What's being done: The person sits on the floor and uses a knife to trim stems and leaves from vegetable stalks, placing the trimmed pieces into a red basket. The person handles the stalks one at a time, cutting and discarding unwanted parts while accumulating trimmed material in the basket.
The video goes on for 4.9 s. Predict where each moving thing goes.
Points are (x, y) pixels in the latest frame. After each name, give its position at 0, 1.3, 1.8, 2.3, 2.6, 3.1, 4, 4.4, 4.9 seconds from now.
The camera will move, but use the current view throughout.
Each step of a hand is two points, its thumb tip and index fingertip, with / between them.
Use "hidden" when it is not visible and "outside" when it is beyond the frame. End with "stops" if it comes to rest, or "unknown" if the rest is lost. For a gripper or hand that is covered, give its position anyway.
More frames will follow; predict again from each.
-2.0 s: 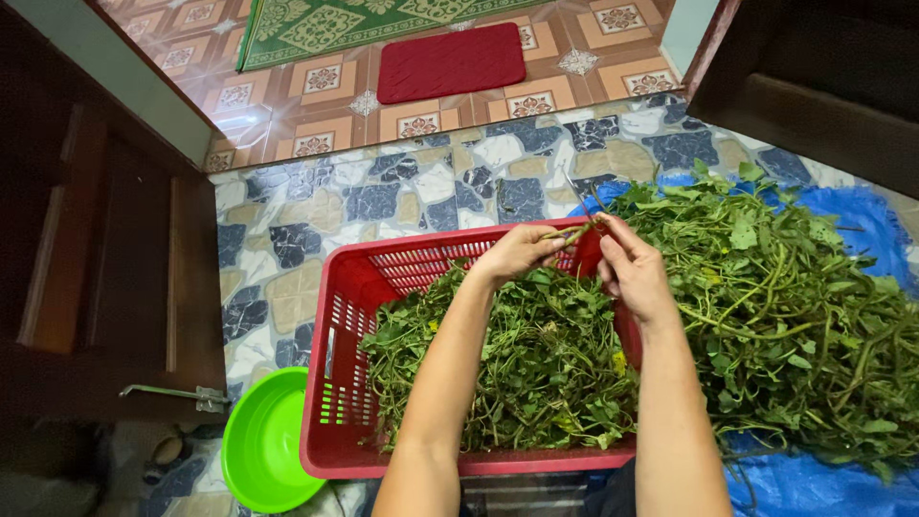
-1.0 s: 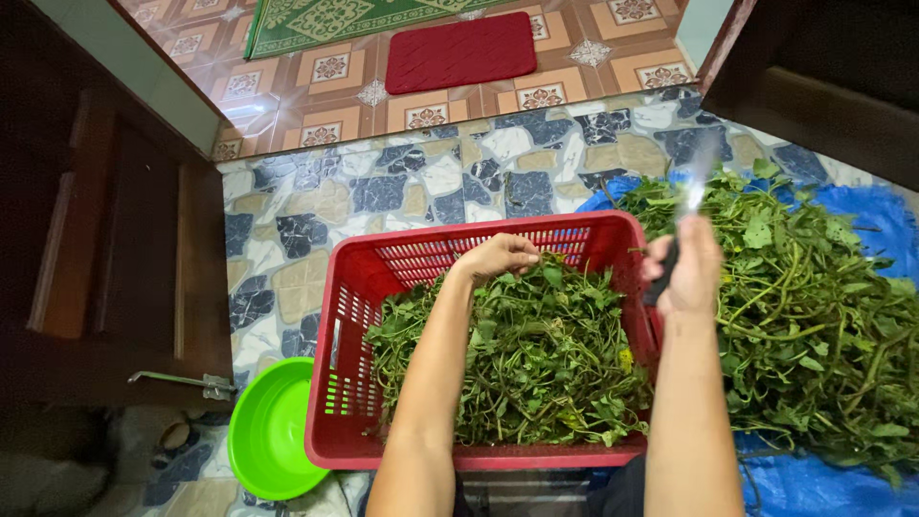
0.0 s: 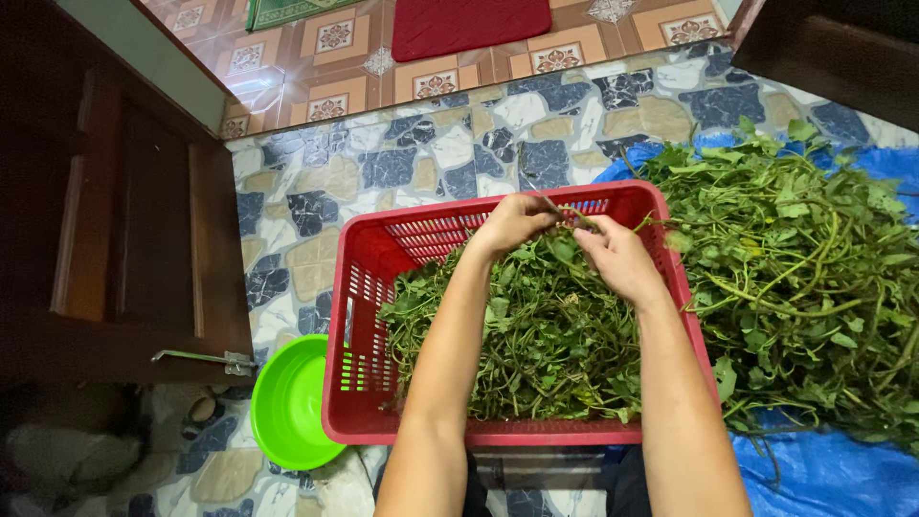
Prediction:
black-handled kitchen knife: (570, 217) (668, 209) (592, 207) (696, 192) (633, 191) (697, 184) (641, 213) (617, 207) (642, 212)
leafy green vegetable stalk: hidden (556, 243) (566, 177) (625, 199) (594, 201) (624, 213) (606, 208) (606, 208) (611, 193)
left hand: (557, 217)/(564, 216) (560, 231)/(563, 232) (555, 168)/(560, 162) (605, 219)/(612, 213) (570, 206)/(581, 204) (591, 237)/(598, 248) (577, 223)/(587, 227) (580, 213)/(591, 219) (592, 208)/(605, 218)
right hand: (577, 236)/(576, 221) (668, 205)/(663, 192) (580, 234)/(584, 236) (664, 197)/(664, 205) (620, 213)/(623, 178) (691, 196)/(709, 206) (635, 219)/(651, 200) (623, 223)/(638, 215) (655, 221)/(650, 199)

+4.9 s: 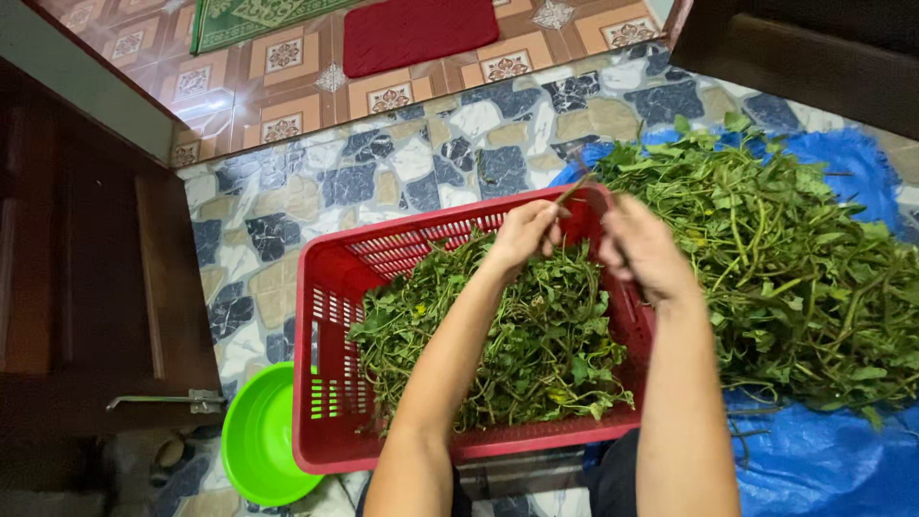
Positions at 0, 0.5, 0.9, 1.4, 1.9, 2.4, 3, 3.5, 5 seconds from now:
black-handled kitchen knife: (600, 208) (716, 203) (655, 199) (583, 208) (630, 191) (547, 218) (573, 184) (577, 200) (597, 186)
long knobby vegetable stalk: hidden (590, 297) (585, 238) (491, 170) (586, 210) (546, 194) (560, 201) stops
left hand: (554, 209)/(567, 217) (604, 311)/(579, 304) (582, 255)/(582, 257) (481, 186)/(494, 195) (552, 246)/(566, 237) (535, 208)/(541, 189) (552, 222)/(562, 207) (536, 235)/(551, 204) (551, 224)/(555, 218)
right hand: (613, 216)/(607, 195) (728, 200)/(712, 204) (661, 191)/(644, 189) (590, 219)/(571, 197) (641, 197)/(614, 186) (559, 239)/(565, 187) (582, 213)/(587, 184) (588, 211)/(577, 183) (600, 205)/(605, 178)

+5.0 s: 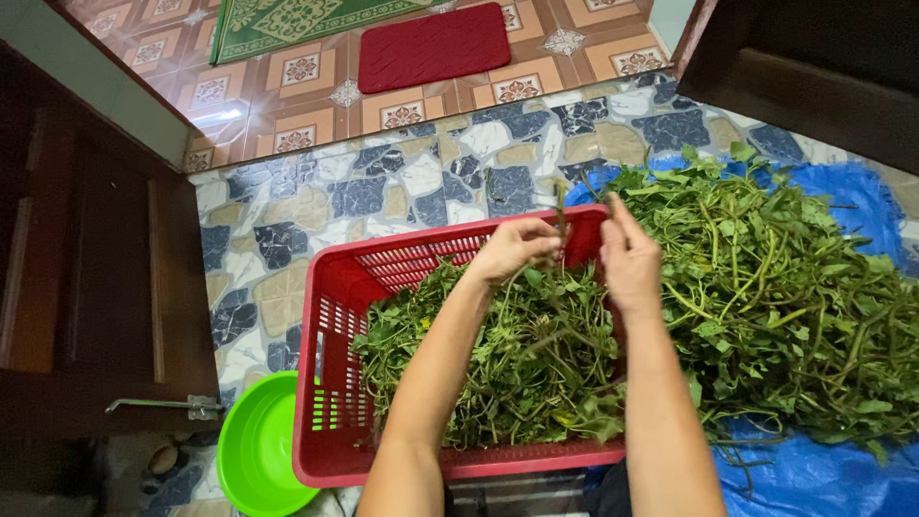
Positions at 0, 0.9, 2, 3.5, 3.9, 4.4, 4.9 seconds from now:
black-handled kitchen knife: (603, 208) (541, 242) (603, 209) (609, 195) (600, 200) (565, 223) (613, 214)
long knobby vegetable stalk: (560, 218) (570, 196) (583, 218) (583, 207) (592, 227) (588, 200) (562, 209)
left hand: (556, 244)/(560, 238) (537, 242)/(532, 235) (557, 236)/(554, 224) (550, 247)/(550, 248) (562, 248)/(562, 250) (554, 241)/(555, 245) (549, 232)/(564, 240)
right hand: (606, 227)/(611, 200) (556, 261)/(563, 214) (609, 232)/(616, 204) (610, 227)/(632, 192) (610, 226)/(621, 197) (580, 248)/(597, 197) (627, 220)/(630, 201)

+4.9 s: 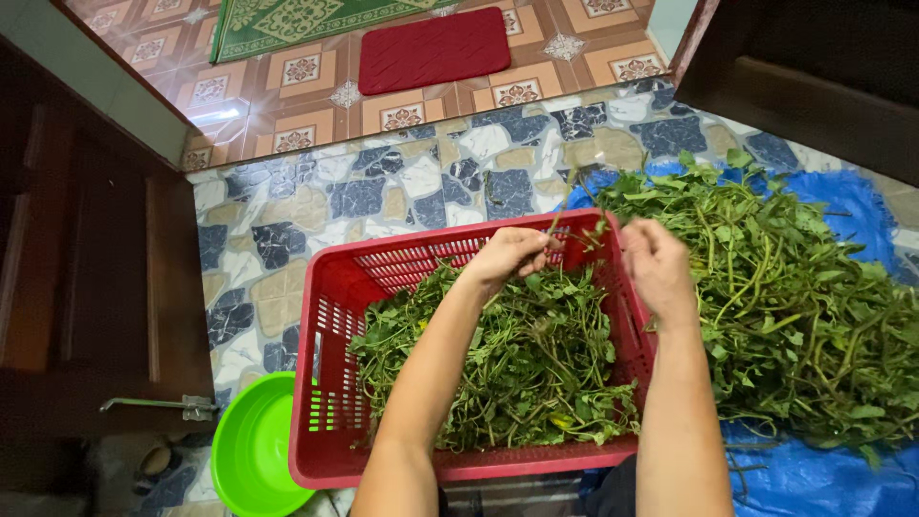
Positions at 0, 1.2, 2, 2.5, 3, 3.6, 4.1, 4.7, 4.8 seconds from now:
black-handled kitchen knife: (610, 218) (748, 225) (599, 242) (723, 243) (648, 232) (646, 227) (631, 229) (540, 259) (549, 253)
long knobby vegetable stalk: (560, 213) (572, 237) (527, 230) hidden hidden hidden hidden hidden hidden
long curved leafy stalk: hidden hidden hidden hidden hidden hidden (535, 299) (517, 202) (509, 199)
left hand: (547, 236)/(561, 244) (560, 248)/(568, 259) (524, 218)/(534, 222) (548, 310)/(543, 294) (527, 274)/(531, 290) (504, 284)/(505, 270) (524, 285)/(524, 278) (453, 180)/(457, 174) (442, 179)/(447, 176)
right hand: (624, 224)/(627, 206) (736, 227)/(815, 220) (573, 236)/(581, 222) (685, 228)/(703, 227) (623, 232)/(624, 228) (618, 233)/(619, 228) (605, 233)/(605, 230) (537, 283)/(534, 282) (543, 278)/(540, 277)

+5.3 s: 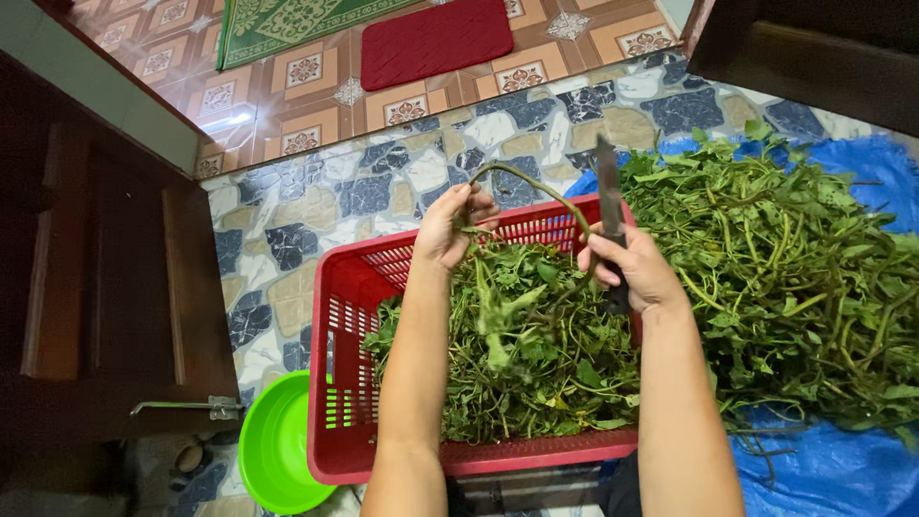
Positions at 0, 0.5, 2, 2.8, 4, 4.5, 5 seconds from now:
black-handled kitchen knife: (612, 223) (634, 222) (578, 255) (603, 243) hidden (665, 192) (598, 195)
long curved leafy stalk: (546, 188) (597, 212) (541, 211) (533, 213) (582, 203) (603, 210) (577, 204)
left hand: (465, 188)/(476, 189) (575, 291)/(580, 279) (527, 214)/(533, 217) (518, 199)/(519, 201) (562, 220)/(569, 232) (557, 256)/(561, 249) (549, 221)/(555, 233)
right hand: (593, 239)/(588, 237) (613, 230)/(607, 233) (575, 248)/(556, 230) (597, 221)/(598, 212) (699, 206)/(776, 175) (662, 198)/(658, 209) (611, 227)/(621, 182)

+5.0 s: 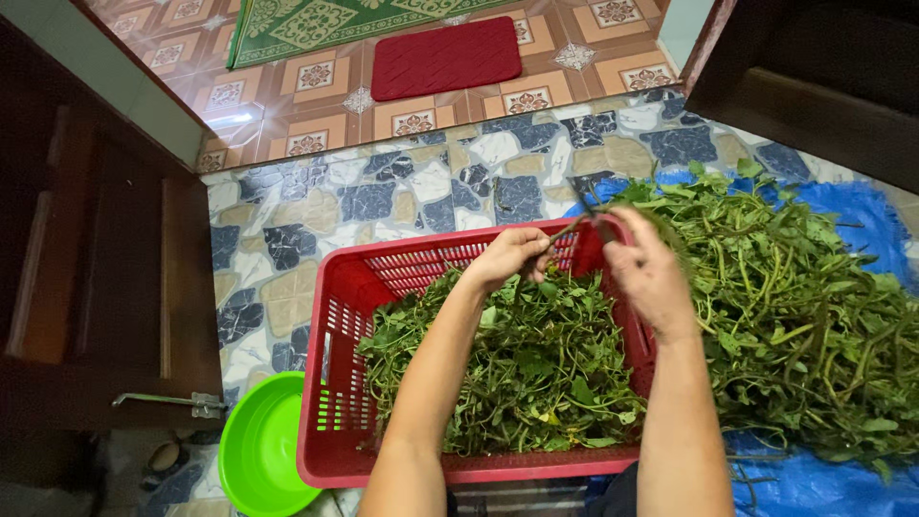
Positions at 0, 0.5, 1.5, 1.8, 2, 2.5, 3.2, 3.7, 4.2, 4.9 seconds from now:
black-handled kitchen knife: (596, 218) (574, 234) (580, 236) (630, 213) (686, 212) (584, 235) (611, 229) (588, 227) (575, 228) (581, 258)
long curved leafy stalk: (574, 225) (585, 203) (579, 236) (581, 214) (596, 259) (570, 256) (570, 239) (556, 219) (563, 224) (560, 229)
left hand: (545, 240)/(550, 253) (559, 238)/(568, 255) (551, 243)/(550, 245) (546, 242)/(556, 247) (562, 273)/(567, 283) (560, 261)/(565, 267) (529, 235)/(530, 234) (537, 232)/(529, 227) (555, 237)/(547, 233) (533, 211)/(536, 211)
right hand: (607, 250)/(619, 208) (578, 255)/(594, 208) (597, 258)/(624, 205) (639, 237)/(652, 233) (687, 226)/(701, 234) (602, 257)/(613, 214) (625, 243)/(611, 243) (593, 222)/(582, 239) (582, 233)/(573, 229) (581, 244)/(575, 226)

